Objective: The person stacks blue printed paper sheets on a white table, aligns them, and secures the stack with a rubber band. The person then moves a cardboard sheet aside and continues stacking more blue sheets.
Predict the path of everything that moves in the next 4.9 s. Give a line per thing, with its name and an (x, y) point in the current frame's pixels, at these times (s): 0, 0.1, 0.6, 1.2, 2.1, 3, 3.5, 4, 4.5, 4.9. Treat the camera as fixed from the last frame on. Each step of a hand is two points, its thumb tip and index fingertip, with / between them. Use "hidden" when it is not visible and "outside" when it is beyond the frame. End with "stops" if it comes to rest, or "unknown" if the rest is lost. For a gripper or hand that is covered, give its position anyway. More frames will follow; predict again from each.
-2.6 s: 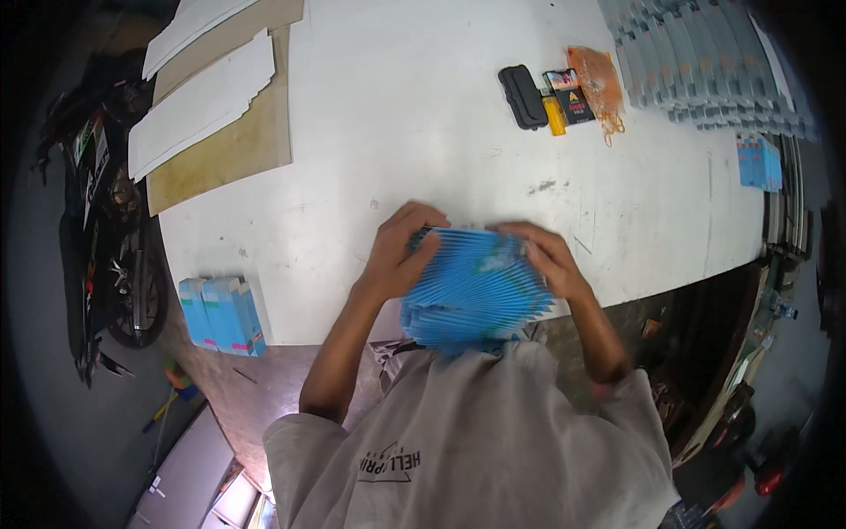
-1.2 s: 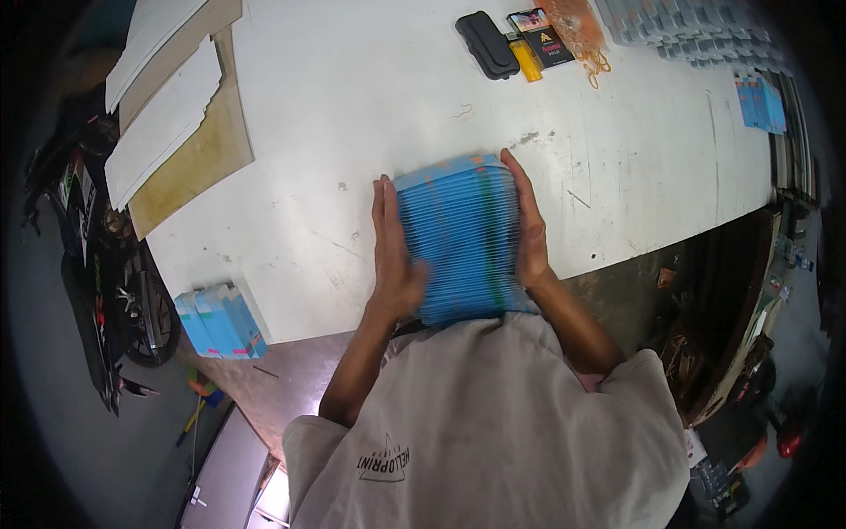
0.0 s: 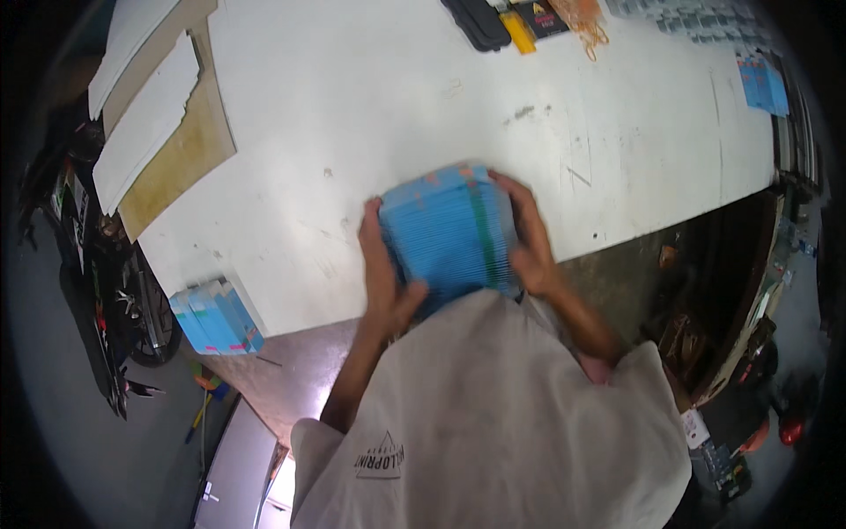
stack of blue printed sheets: (447, 235) (448, 236) (457, 252) (449, 220) (443, 191) (427, 177) (432, 186) (434, 177) (425, 160) (431, 164)
left hand: (431, 272)/(370, 202) (417, 255)/(361, 193) (417, 256)/(391, 207) (431, 253)/(383, 188) (435, 231)/(367, 160) (427, 230)/(348, 153) (421, 220)/(398, 153) (428, 204)/(411, 137) (419, 190)/(409, 126) (425, 193)/(412, 136)
right hand: (503, 259)/(504, 173) (490, 240)/(499, 167) (521, 298)/(505, 228) (483, 244)/(502, 166) (461, 231)/(497, 145) (464, 222)/(480, 135) (475, 206)/(448, 143) (460, 196)/(438, 131) (453, 186)/(428, 118) (460, 186)/(425, 119)

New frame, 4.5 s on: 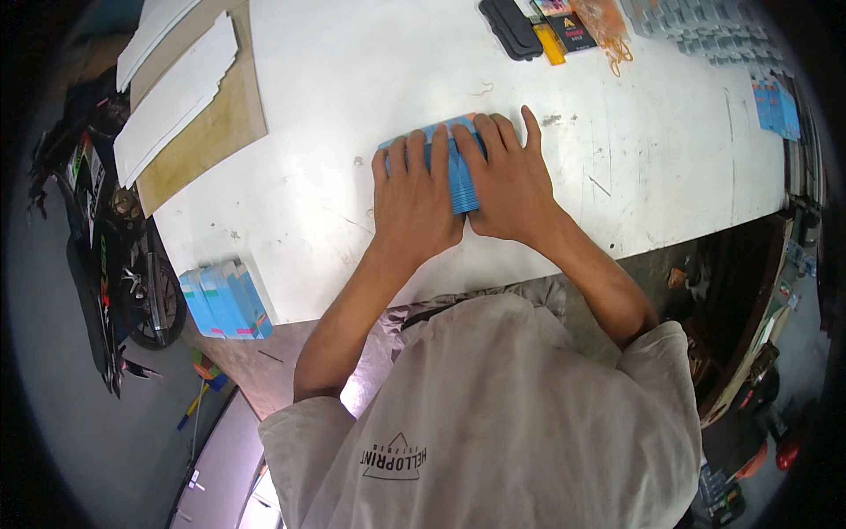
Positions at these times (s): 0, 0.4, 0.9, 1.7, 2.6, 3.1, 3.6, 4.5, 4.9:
stack of blue printed sheets: (452, 168) (458, 173) (466, 176) (465, 181) (463, 182) (459, 180) (479, 168) (482, 178) (471, 186)
left hand: (445, 197)/(441, 133) (449, 201)/(442, 143) (467, 224)/(442, 146) (446, 214)/(441, 143) (449, 200)/(444, 150) (435, 184)/(431, 155) (450, 179)/(447, 169) (445, 218)/(440, 162) (455, 221)/(442, 152)
right hand: (477, 197)/(459, 127) (484, 197)/(455, 128) (490, 214)/(460, 183) (495, 218)/(460, 189) (497, 223)/(468, 200) (497, 228)/(489, 205) (497, 190)/(496, 174) (426, 191)/(442, 118) (599, 64)/(604, 53)

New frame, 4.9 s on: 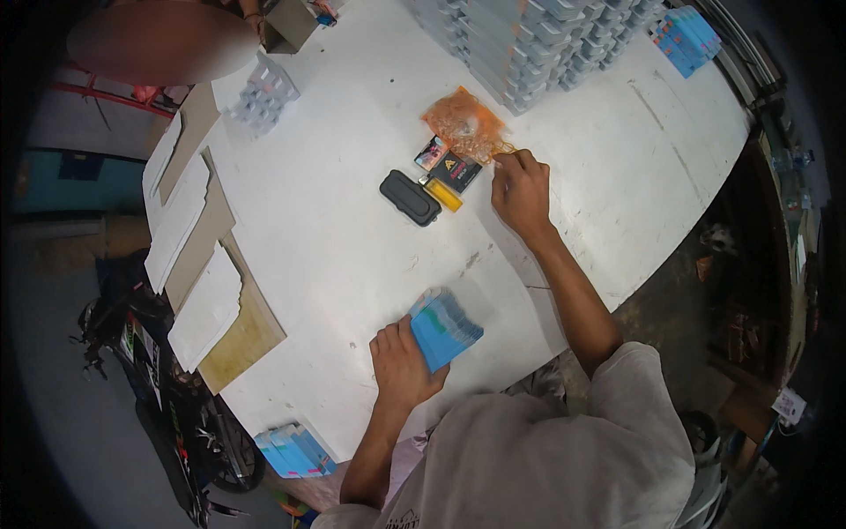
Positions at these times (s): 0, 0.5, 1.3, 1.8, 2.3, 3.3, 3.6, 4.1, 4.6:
stack of blue printed sheets: (440, 331) (439, 330) (418, 323) (405, 348) (387, 331) (408, 350) (409, 350) (425, 334) (421, 321)
rubber band: hidden (510, 157) (477, 280) hidden hidden hidden hidden hidden hidden
left hand: (440, 359)/(407, 316) (438, 360)/(408, 318) (434, 348)/(395, 321) (426, 371)/(392, 332) (390, 352)/(375, 317) (331, 404)/(326, 325) (327, 414)/(329, 332) (430, 367)/(377, 354) (426, 354)/(374, 343)
right hand: (499, 169)/(498, 157) (517, 159)/(520, 154) (500, 287)/(483, 279) (429, 387)/(395, 292) (424, 392)/(413, 319) (470, 312)/(439, 262) (476, 303)/(442, 250) (468, 345)/(462, 292) (459, 345)/(469, 291)

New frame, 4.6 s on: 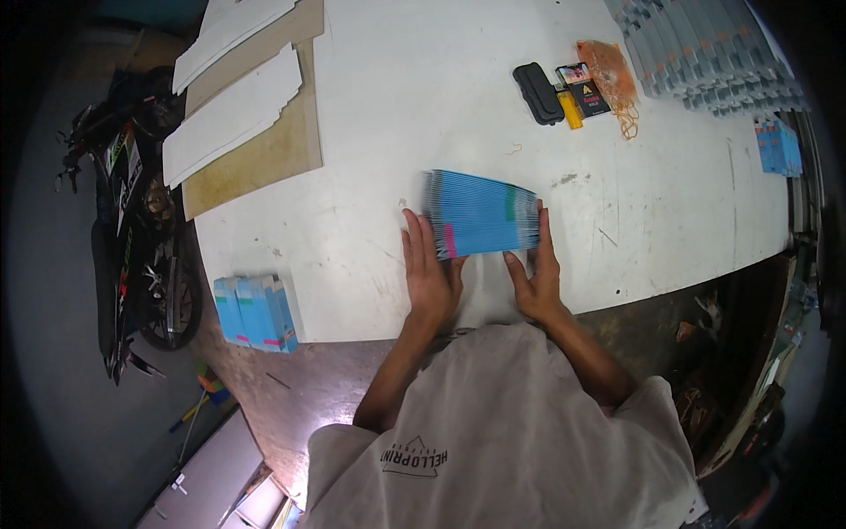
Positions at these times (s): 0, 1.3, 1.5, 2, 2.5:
left hand: (463, 253)/(418, 215) (453, 238)/(415, 206) stops
right hand: (508, 257)/(545, 207) (491, 272)/(490, 253) (490, 273)/(489, 252) (498, 268)/(492, 253) (503, 259)/(501, 257)

